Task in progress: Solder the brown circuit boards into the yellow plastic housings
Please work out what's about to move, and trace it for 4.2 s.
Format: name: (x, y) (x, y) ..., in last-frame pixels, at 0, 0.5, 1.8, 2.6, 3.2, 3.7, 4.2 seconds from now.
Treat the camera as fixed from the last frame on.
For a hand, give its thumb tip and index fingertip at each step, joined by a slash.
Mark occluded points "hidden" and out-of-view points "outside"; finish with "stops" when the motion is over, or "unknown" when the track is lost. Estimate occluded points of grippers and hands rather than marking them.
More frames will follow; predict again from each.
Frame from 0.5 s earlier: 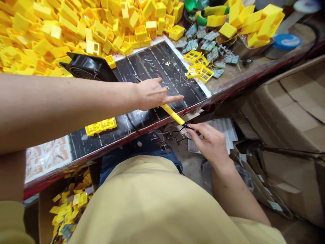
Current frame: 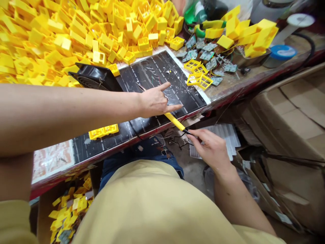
yellow soldering gun: (169, 115) (167, 115) (169, 115) (169, 115) (170, 118) (170, 118) (165, 109)
left hand: (157, 106)/(179, 107) (158, 105)/(177, 107) (161, 113)/(176, 110) (158, 110)/(176, 109) (166, 109)/(180, 111) (167, 111)/(178, 112) (158, 126)/(167, 122)
right hand: (188, 135)/(186, 132) (187, 137)/(185, 134) (189, 134)/(187, 134) (187, 132)/(184, 131) (188, 136)/(186, 135) (181, 139)/(184, 129) (177, 132)/(178, 125)

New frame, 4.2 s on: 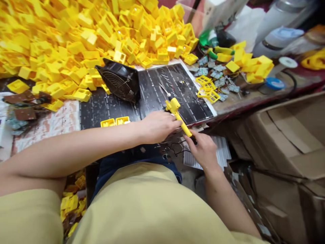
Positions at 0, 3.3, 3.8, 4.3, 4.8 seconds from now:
yellow soldering gun: (177, 115) hidden (130, 115) (118, 110) (106, 105)
yellow plastic housing: hidden hidden (91, 137) (84, 136) (97, 140)
yellow plastic housing: hidden hidden (121, 115) (113, 115) (105, 114)
left hand: (172, 129)/(179, 127) (91, 110)/(93, 100) (76, 130)/(82, 126) (89, 143)/(86, 127) (86, 125)/(85, 116)

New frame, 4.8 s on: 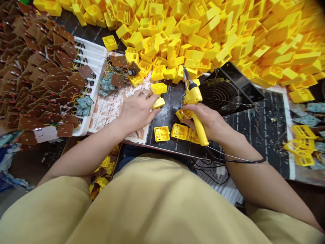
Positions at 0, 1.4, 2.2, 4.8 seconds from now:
yellow soldering gun: (194, 107) (193, 110) (213, 132) (224, 131)
yellow plastic housing: (158, 103) (177, 117) stops
yellow plastic housing: (159, 88) (159, 107) (162, 120) (161, 119)
yellow plastic housing: (183, 115) (185, 118) (192, 121) (192, 121)
left hand: (159, 114)/(158, 102) (153, 102)/(146, 102) (157, 118)/(156, 112) (145, 120)/(146, 121)
right hand: (183, 119)/(181, 110) (184, 121)/(181, 113) (195, 144)/(196, 134) (204, 138)/(202, 132)

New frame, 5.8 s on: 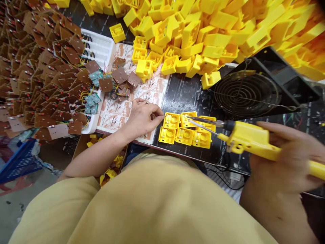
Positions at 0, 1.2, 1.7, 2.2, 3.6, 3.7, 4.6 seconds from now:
yellow soldering gun: (256, 144) (217, 144) (223, 138) (229, 132) (182, 106) stops
left hand: (162, 117)/(161, 119) (164, 118)/(162, 120) (163, 117)/(162, 119) (163, 118)/(162, 118) (164, 114)/(160, 115) (161, 110)/(158, 111) (159, 109)/(159, 111)
right hand: (259, 141)/(264, 121) (208, 151)/(208, 134) unknown

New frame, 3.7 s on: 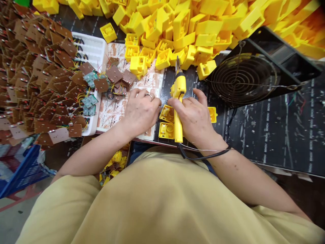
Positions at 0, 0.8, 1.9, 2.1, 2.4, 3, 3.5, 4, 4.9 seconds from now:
yellow soldering gun: (178, 99) (177, 97) (207, 127) (217, 136) (206, 135) (204, 135) (212, 135) (205, 136) (245, 124)

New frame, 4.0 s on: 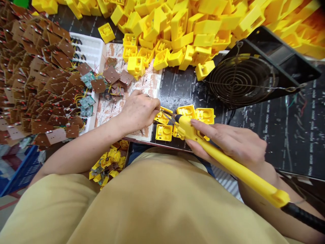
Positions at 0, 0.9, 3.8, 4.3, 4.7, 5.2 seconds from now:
yellow soldering gun: (201, 139) (241, 128) (218, 122) (170, 115) (170, 121) (186, 111)
yellow plastic housing: (163, 115) (164, 115) (157, 107) stops
wired brown and green circuit boards: hidden hidden (102, 62) (104, 54) (120, 88) (139, 126)
left hand: (157, 109)/(154, 111) (157, 110)/(157, 111) (132, 85)/(127, 77) (107, 33)/(108, 32) unknown
right hand: (192, 139)/(193, 123) (237, 128)/(252, 105) (195, 134)/(191, 129) (160, 129)/(157, 121) (157, 139)/(157, 127) (166, 131)/(166, 120)

